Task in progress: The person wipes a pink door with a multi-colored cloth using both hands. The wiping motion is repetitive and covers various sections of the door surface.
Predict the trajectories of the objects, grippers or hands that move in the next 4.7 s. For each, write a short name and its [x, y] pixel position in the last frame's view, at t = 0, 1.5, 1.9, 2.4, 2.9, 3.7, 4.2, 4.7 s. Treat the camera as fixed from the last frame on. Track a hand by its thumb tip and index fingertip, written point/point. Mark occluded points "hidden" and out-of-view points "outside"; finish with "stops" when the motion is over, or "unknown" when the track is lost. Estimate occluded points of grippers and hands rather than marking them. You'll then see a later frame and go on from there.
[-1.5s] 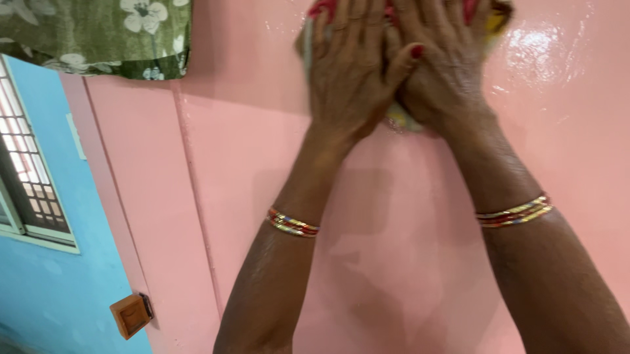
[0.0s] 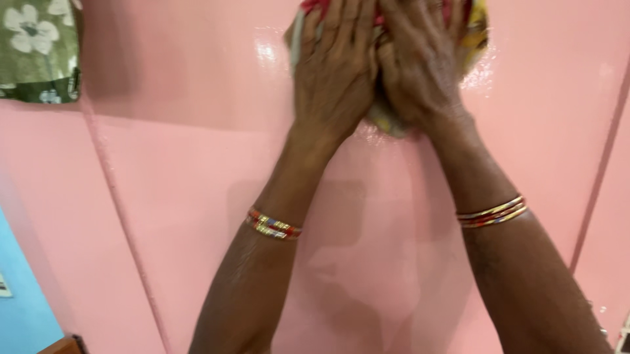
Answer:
multi-colored cloth: [386, 41] [448, 117] [554, 151] [586, 51] [506, 119] [551, 190] [489, 270] [537, 167]
left hand: [374, 42]/outside [438, 123]/[437, 68] [544, 147]/[569, 95] [586, 45]/outside [496, 119]/[506, 75] [546, 191]/[565, 145] [475, 271]/[473, 234] [535, 168]/[543, 124]
right hand: [389, 43]/outside [453, 125]/[451, 65] [561, 148]/[575, 97] [596, 47]/outside [508, 117]/[520, 74] [558, 182]/[570, 141] [492, 263]/[492, 229] [543, 168]/[555, 125]

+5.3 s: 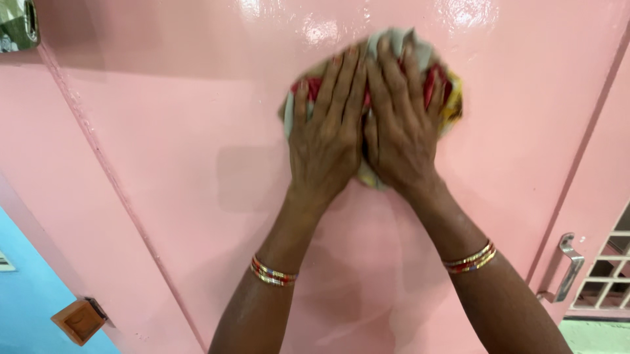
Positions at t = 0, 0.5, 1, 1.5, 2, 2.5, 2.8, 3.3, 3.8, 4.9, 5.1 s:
multi-colored cloth: [371, 104] [423, 128] [345, 46] [284, 170] [326, 99] [240, 40] [192, 96] [259, 176] [193, 53] [110, 168] [121, 202]
left hand: [361, 109]/[358, 62] [412, 133]/[418, 87] [334, 48]/outside [268, 172]/[253, 135] [312, 106]/[303, 55] [230, 49]/outside [174, 110]/[143, 63] [239, 185]/[223, 149] [191, 72]/[150, 16] [138, 210]/[85, 188] [143, 240]/[94, 221]
right hand: [376, 109]/[378, 64] [424, 127]/[433, 83] [346, 46]/outside [287, 169]/[277, 135] [326, 99]/[323, 50] [227, 49]/outside [187, 109]/[160, 56] [257, 174]/[243, 140] [166, 65]/[130, 1] [77, 192]/[44, 158] [92, 224]/[56, 191]

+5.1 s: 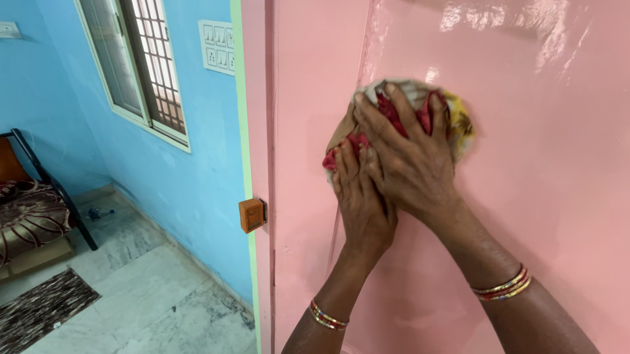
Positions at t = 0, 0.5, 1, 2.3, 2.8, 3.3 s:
multi-colored cloth: [396, 140] [397, 217] [440, 163] [515, 155] [463, 221] outside
left hand: [387, 181]/[362, 147] [387, 240]/[370, 213] [415, 181]/[411, 147] [491, 170]/[511, 133] [441, 229]/[441, 199] [605, 261]/[624, 220]
right hand: [367, 151]/[359, 111] [381, 223]/[373, 195] [419, 167]/[420, 132] [508, 157]/[528, 118] [454, 223]/[455, 190] [627, 255]/outside

